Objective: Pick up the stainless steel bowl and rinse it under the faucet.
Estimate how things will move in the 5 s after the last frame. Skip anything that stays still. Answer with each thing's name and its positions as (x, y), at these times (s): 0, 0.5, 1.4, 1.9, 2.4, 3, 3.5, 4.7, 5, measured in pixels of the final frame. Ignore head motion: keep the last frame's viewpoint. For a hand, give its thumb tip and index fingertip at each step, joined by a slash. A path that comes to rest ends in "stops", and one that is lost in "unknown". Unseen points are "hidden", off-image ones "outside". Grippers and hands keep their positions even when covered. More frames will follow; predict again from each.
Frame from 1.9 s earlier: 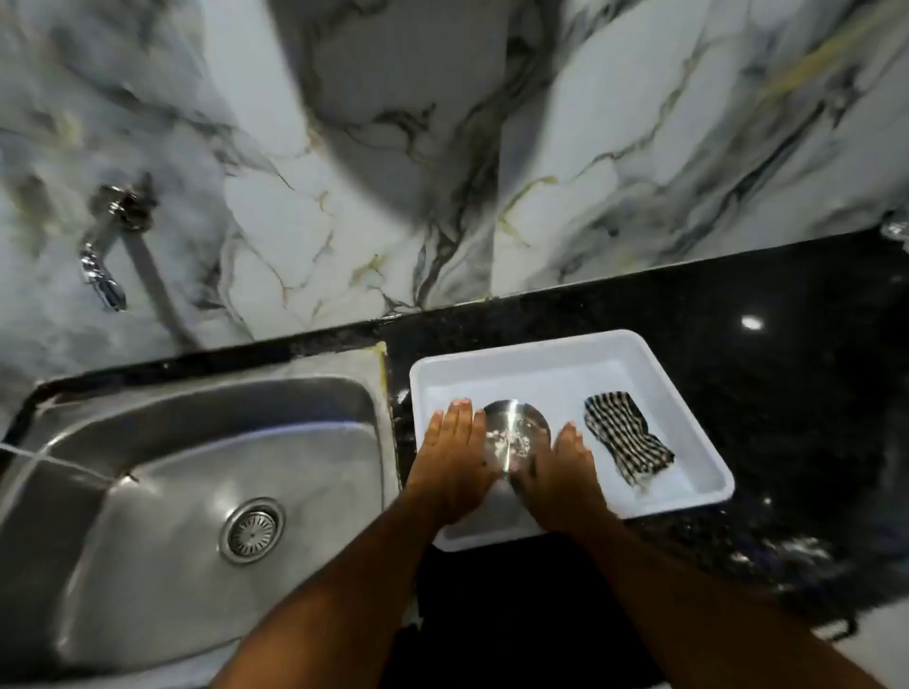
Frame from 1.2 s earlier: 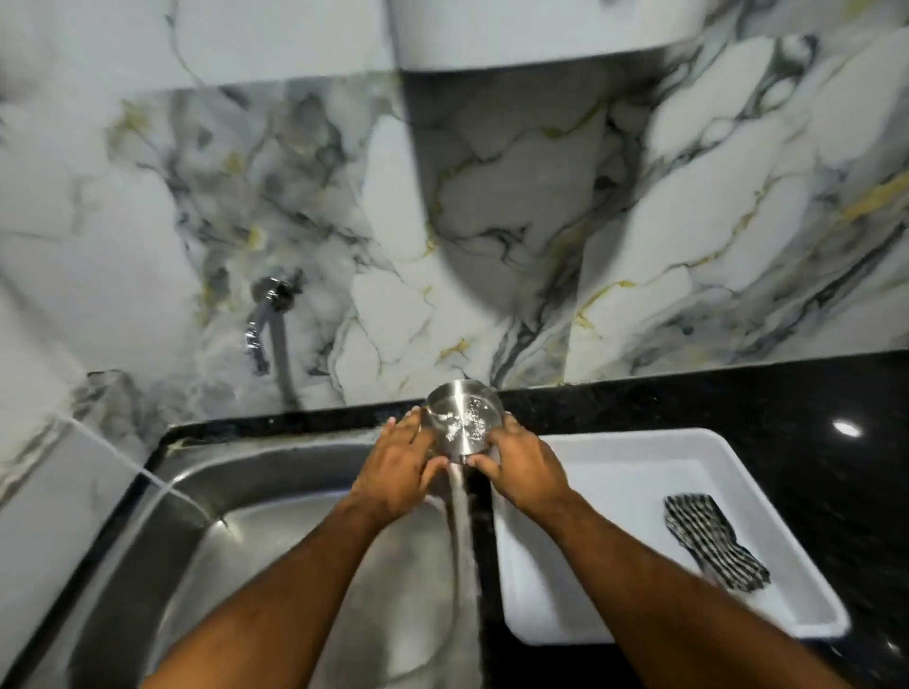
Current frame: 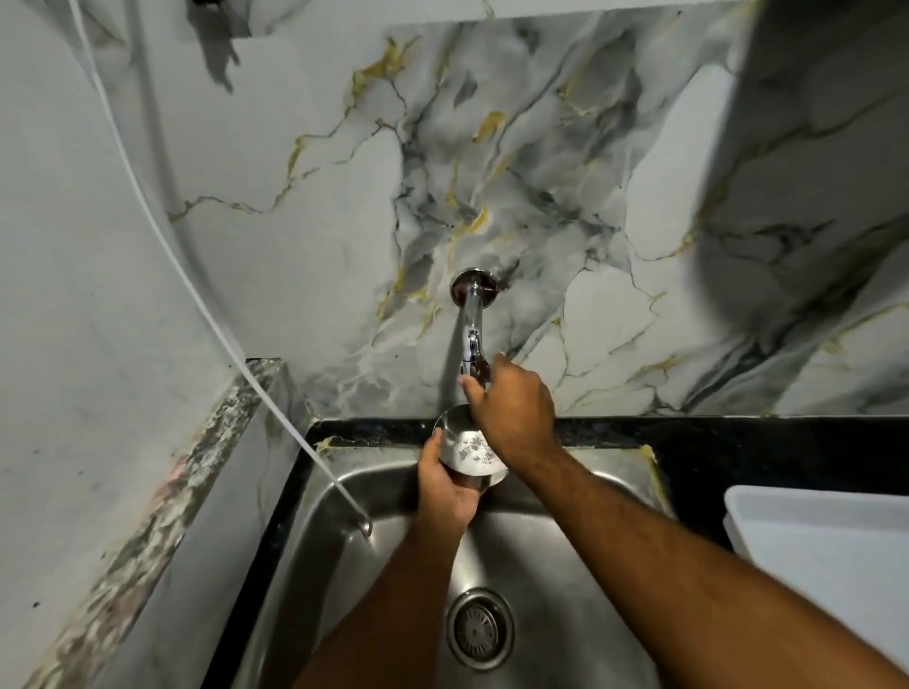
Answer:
stainless steel bowl: (472, 446) (468, 449) (481, 451) (482, 465) (489, 494) (479, 493) (466, 500) (550, 538) (599, 565)
left hand: (444, 432)/(473, 425) (443, 423)/(475, 427) (448, 429)/(482, 428) (450, 439)/(480, 446) (471, 455)/(490, 472) (473, 489)/(466, 476) (450, 489)/(446, 496) (543, 545)/(512, 518) (589, 576)/(576, 555)
right hand: (460, 374)/(486, 378) (469, 365)/(475, 360) (472, 368)/(470, 355) (459, 382)/(474, 365) (456, 377)/(473, 364) (457, 371)/(470, 364) (467, 374)/(463, 362) outside outside

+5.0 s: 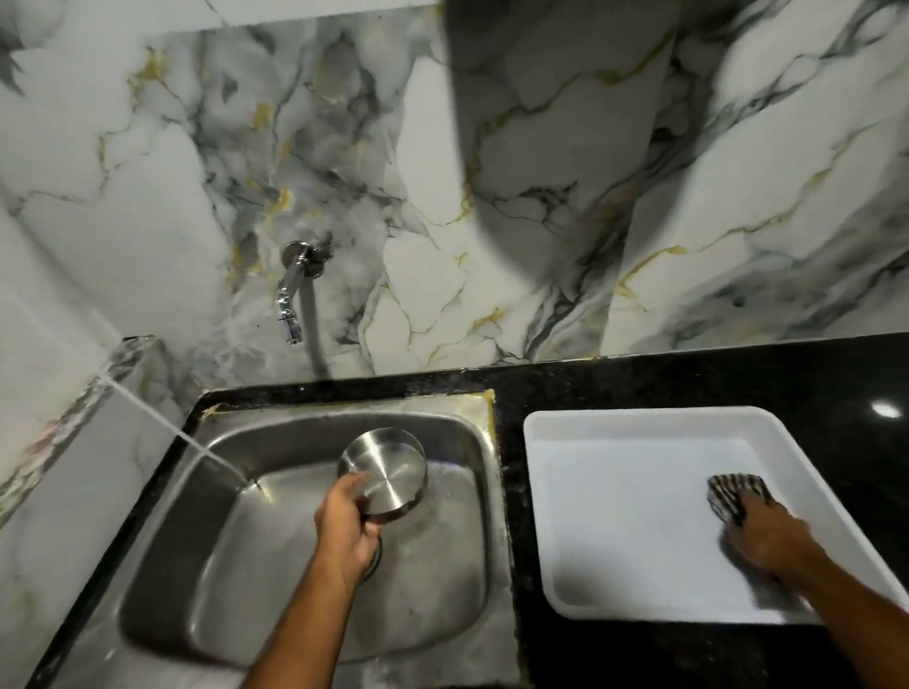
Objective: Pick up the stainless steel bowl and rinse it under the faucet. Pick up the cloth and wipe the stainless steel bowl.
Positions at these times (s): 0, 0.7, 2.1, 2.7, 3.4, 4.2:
stainless steel bowl: (382, 473) (489, 456) (242, 419) (217, 374) (236, 370) (256, 364)
black and white checkered cloth: (744, 503) (745, 508) (189, 393) (183, 408) (192, 420) (213, 408)
left hand: (367, 480)/(367, 468) (462, 447)/(486, 434) (191, 379)/(259, 363) (177, 353)/(262, 357) (192, 331)/(267, 343) (210, 321)/(285, 335)
right hand: (732, 528)/(746, 497) (729, 528)/(722, 493) (260, 411)/(208, 391) (242, 411)/(199, 391) (258, 419)/(185, 398) (274, 410)/(264, 393)

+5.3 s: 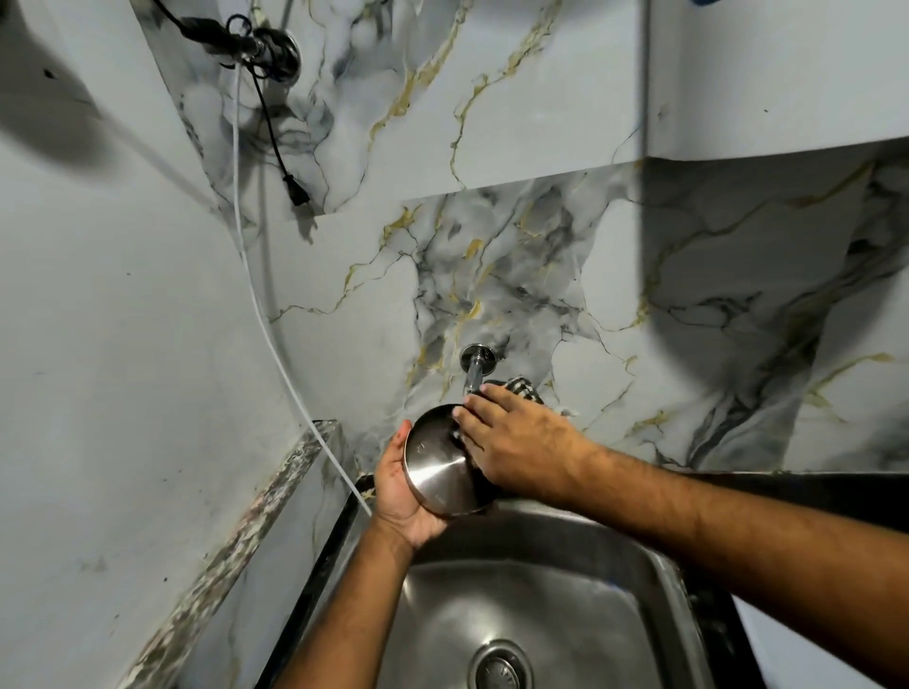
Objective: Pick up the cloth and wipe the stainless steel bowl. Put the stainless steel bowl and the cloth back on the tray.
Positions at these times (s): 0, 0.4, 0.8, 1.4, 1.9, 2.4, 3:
stainless steel bowl: (452, 460) (457, 458) (456, 454) (485, 474) (487, 452) (501, 482) (797, 586)
black and white checkered cloth: (514, 398) (461, 487) (511, 470) (544, 490) (553, 521) (575, 507) outside
left hand: (421, 422)/(470, 423) (419, 422)/(468, 427) (429, 444)/(441, 436) (439, 471)/(444, 485) (446, 451)/(455, 474) (459, 482)/(471, 499) (746, 594)/(765, 602)
right hand: (500, 458)/(471, 426) (495, 499)/(478, 485) (517, 470)/(510, 416) (522, 494)/(511, 436) (550, 539)/(536, 474) (578, 513)/(554, 456) outside

